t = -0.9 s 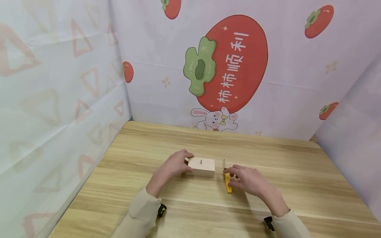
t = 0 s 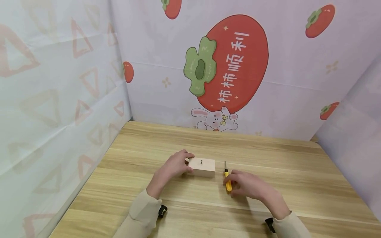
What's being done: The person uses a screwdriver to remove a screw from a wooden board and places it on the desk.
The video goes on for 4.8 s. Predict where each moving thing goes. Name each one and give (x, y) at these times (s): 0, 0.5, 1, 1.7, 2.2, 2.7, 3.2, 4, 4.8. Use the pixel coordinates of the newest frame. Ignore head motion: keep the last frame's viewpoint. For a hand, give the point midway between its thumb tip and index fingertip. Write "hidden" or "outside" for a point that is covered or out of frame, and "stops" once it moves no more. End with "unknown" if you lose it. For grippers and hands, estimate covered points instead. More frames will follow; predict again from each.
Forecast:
yellow-handled screwdriver: (227, 177) (226, 172) (227, 167) (223, 157) (210, 148) (204, 147) stops
right hand: (228, 191) (227, 180) (228, 169) (222, 153) (210, 145) (204, 143) (201, 142) (203, 142) (204, 140)

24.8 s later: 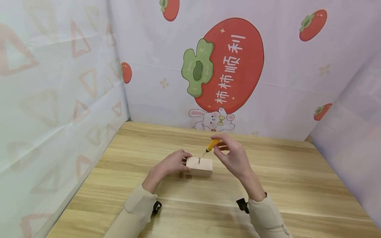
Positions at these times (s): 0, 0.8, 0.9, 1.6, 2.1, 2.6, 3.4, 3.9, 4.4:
yellow-handled screwdriver: (211, 147) (224, 151) (224, 151) (230, 156) (230, 161) (229, 170) (227, 174) stops
left hand: (192, 166) (198, 162) (199, 162) (201, 164) (200, 163) (201, 160) (198, 158) (193, 159) (188, 162)
right hand: (213, 144) (226, 149) (227, 149) (232, 156) (232, 164) (228, 175) (227, 185) stops

